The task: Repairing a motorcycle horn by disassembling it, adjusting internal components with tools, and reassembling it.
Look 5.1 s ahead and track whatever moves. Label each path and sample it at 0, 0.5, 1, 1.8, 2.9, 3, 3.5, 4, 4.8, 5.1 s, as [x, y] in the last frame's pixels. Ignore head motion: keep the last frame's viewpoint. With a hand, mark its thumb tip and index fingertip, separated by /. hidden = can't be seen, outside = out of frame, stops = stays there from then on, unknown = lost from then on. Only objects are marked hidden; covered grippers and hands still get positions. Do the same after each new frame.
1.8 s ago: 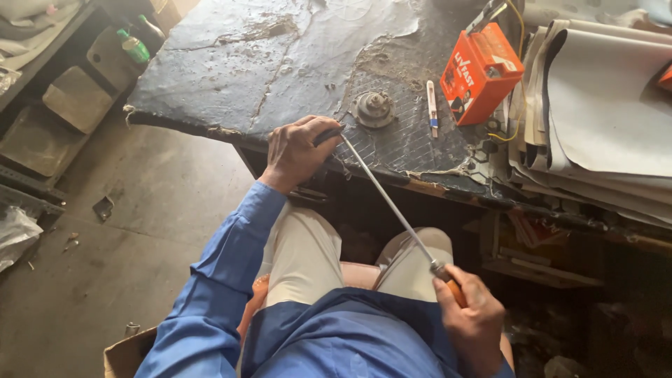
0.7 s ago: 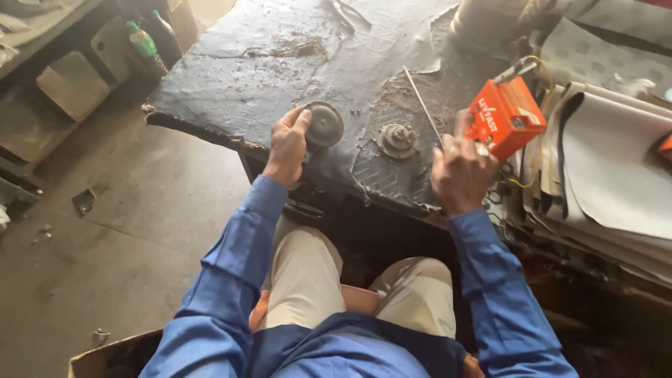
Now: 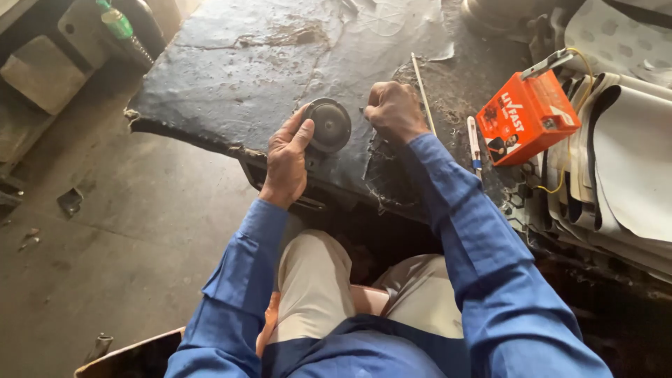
round black motorcycle horn: [327, 125] [324, 125] [322, 125] [323, 127] [321, 125] [320, 126] [319, 125] [319, 124] [319, 124] [308, 138]
left hand: [310, 122]/[314, 104] [303, 121]/[309, 104] [304, 121]/[310, 105] [310, 124]/[313, 106] [305, 120]/[308, 103] [305, 121]/[308, 104] [305, 121]/[307, 105] [307, 120]/[308, 104] [303, 119]/[305, 103] [292, 137]/[301, 126]
right hand: [369, 110]/[371, 111] [350, 121]/[348, 117] [350, 130]/[346, 123] [348, 133]/[346, 127] [362, 105]/[362, 111] [359, 110]/[357, 109] [334, 144]/[335, 141] [333, 146]/[332, 141] [353, 147]/[363, 143] [440, 179]/[456, 177]

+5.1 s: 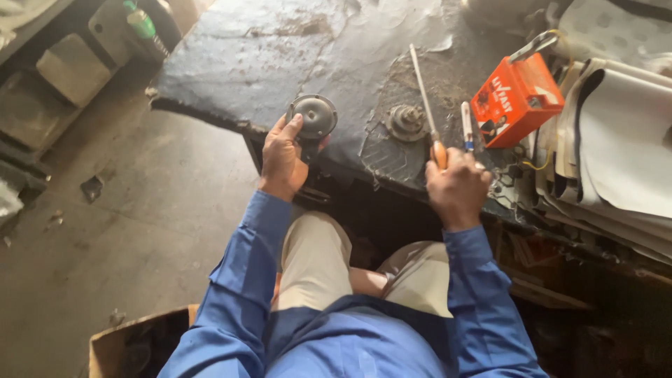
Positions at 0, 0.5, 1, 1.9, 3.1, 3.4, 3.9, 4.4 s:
round black motorcycle horn: [312, 118] [318, 209] [324, 210] [327, 211] [330, 213] [332, 213] stops
long orange-handled screwdriver: [430, 118] [450, 152] [478, 203] [458, 206] [453, 208] [458, 210] [459, 212] [464, 211]
left hand: [297, 116]/[306, 107] [309, 208]/[314, 193] [333, 233]/[316, 192] [339, 235]/[317, 190] [337, 237]/[325, 195] [338, 237]/[327, 197] stops

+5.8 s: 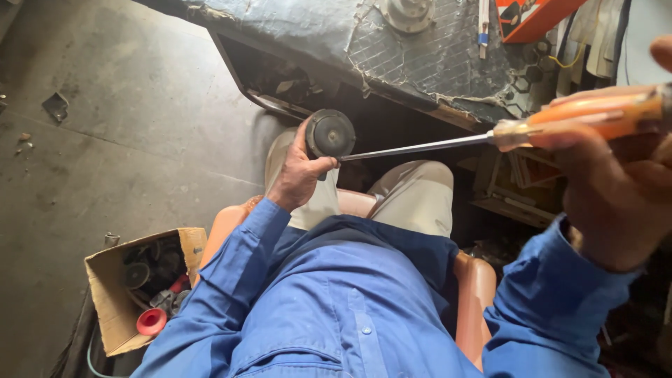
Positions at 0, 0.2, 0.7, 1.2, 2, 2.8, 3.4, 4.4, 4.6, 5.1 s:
round black motorcycle horn: [331, 134] [329, 135] [321, 140] [315, 138] [311, 138] [312, 159] [313, 166] [308, 180] [309, 180] [286, 184]
long orange-handled screwdriver: [496, 136] [493, 136] [527, 132] [508, 133] [489, 137] [475, 145] [466, 147] [471, 153] [491, 174] [324, 169]
left hand: [335, 163]/[326, 114] [333, 162]/[323, 115] [325, 150]/[316, 118] [321, 145]/[311, 117] [318, 144]/[309, 119] [312, 152]/[310, 131] [321, 152]/[318, 142] [315, 167]/[315, 161] [315, 168]/[314, 161] [292, 171]/[285, 160]
right hand: [539, 143]/[557, 99] [529, 136]/[550, 114] [615, 147]/[617, 140] [561, 139]/[590, 126] [530, 145]/[549, 131] [509, 151]/[517, 141] [499, 158]/[599, 101] [518, 157]/[537, 140] [506, 140]/[517, 133] [303, 176]/[305, 164]

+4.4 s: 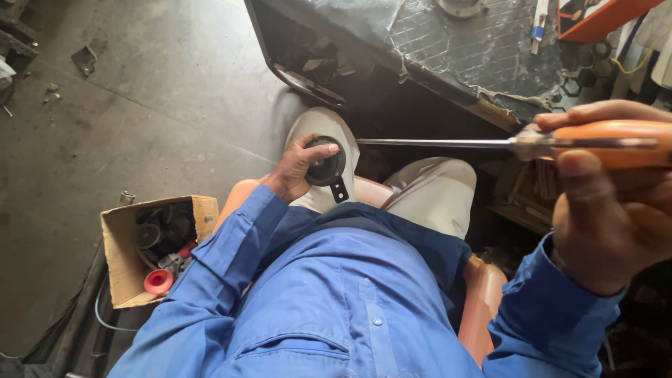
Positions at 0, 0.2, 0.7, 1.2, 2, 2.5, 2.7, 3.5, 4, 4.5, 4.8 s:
round black motorcycle horn: [323, 161] [324, 161] [302, 163] [301, 166] [295, 171] [291, 164] [291, 161] [299, 155] stops
long orange-handled screwdriver: [517, 143] [536, 166] [345, 150] [338, 146] [324, 135] [371, 128] [398, 150] [429, 165] [418, 165] [411, 168] [406, 177]
left hand: [332, 148]/[332, 142] [332, 149]/[331, 142] [309, 149]/[303, 138] [307, 151]/[303, 141] [297, 156]/[297, 149] [285, 141]/[287, 136] [286, 137]/[289, 134] [301, 139]/[302, 134] stops
right hand: [572, 149]/[594, 133] [560, 131]/[572, 124] [323, 156]/[326, 142] [318, 155]/[322, 151] [308, 154]/[309, 154] [341, 132]/[359, 116] [411, 117]/[420, 110] [491, 195]/[534, 166] [470, 185]/[509, 157] [454, 182]/[502, 154] [436, 201]/[496, 164]

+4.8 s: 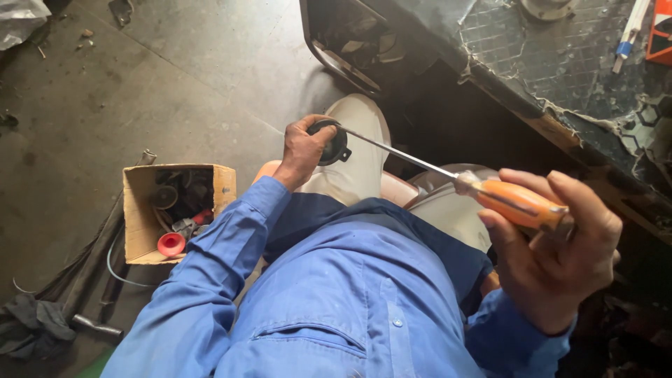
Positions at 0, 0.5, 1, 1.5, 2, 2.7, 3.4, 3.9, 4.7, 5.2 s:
round black motorcycle horn: [328, 142] [329, 141] [331, 142] [332, 143] [330, 143] [336, 127] [321, 35] [327, 43] [354, 68] [374, 80]
long orange-handled screwdriver: [454, 177] [456, 190] [463, 195] [470, 192] [470, 191] [495, 199] [481, 162] [427, 175] [455, 198] [445, 203]
left hand: [333, 129]/[335, 123] [338, 134]/[337, 124] [341, 136]/[337, 126] [343, 135]/[338, 127] [343, 135]/[337, 125] [348, 120]/[341, 110] [339, 34]/[335, 12] [340, 46]/[340, 23] [366, 73]/[372, 52] [382, 86]/[389, 67]
right hand: [480, 207]/[558, 179] [488, 231]/[567, 210] [502, 243]/[603, 211] [516, 242]/[594, 212] [505, 231]/[590, 208] [542, 249]/[611, 214] [557, 240]/[594, 221] [449, 249]/[474, 219] [478, 255]/[500, 238] [485, 261]/[492, 250]

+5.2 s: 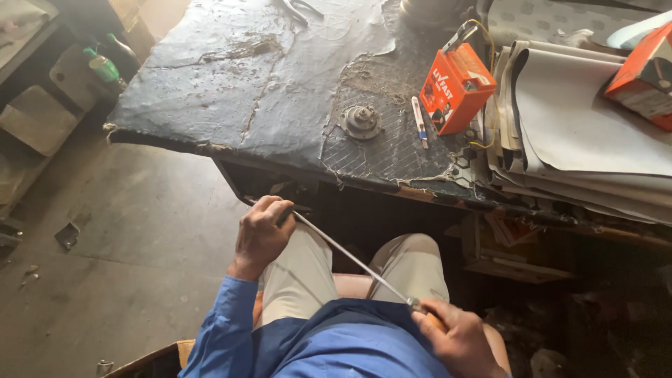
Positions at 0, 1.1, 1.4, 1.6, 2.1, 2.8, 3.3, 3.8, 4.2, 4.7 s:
round black motorcycle horn: [282, 214] [223, 200] [216, 204] [226, 206] [230, 207] [229, 208] [236, 205] [248, 206] [240, 207] [231, 205]
long orange-handled screwdriver: [375, 275] [383, 247] [354, 259] [345, 266] [344, 267] [342, 267] [336, 264] [347, 271] [349, 277] [352, 282]
left hand: [290, 216]/[288, 203] [222, 185]/[220, 180] [192, 184]/[212, 182] [206, 183]/[223, 184] [210, 184]/[226, 184] [207, 185]/[223, 184] [221, 185]/[230, 184] [239, 189]/[247, 190] [228, 187]/[241, 188] [173, 188]/[224, 178]
right hand: [423, 308]/[426, 296] [422, 306]/[421, 277] [404, 314]/[400, 283] [393, 318]/[389, 288] [390, 320]/[385, 290] [389, 321]/[385, 292] [383, 311]/[376, 286] [391, 322]/[386, 290] [399, 309]/[375, 303] [403, 337]/[393, 307]

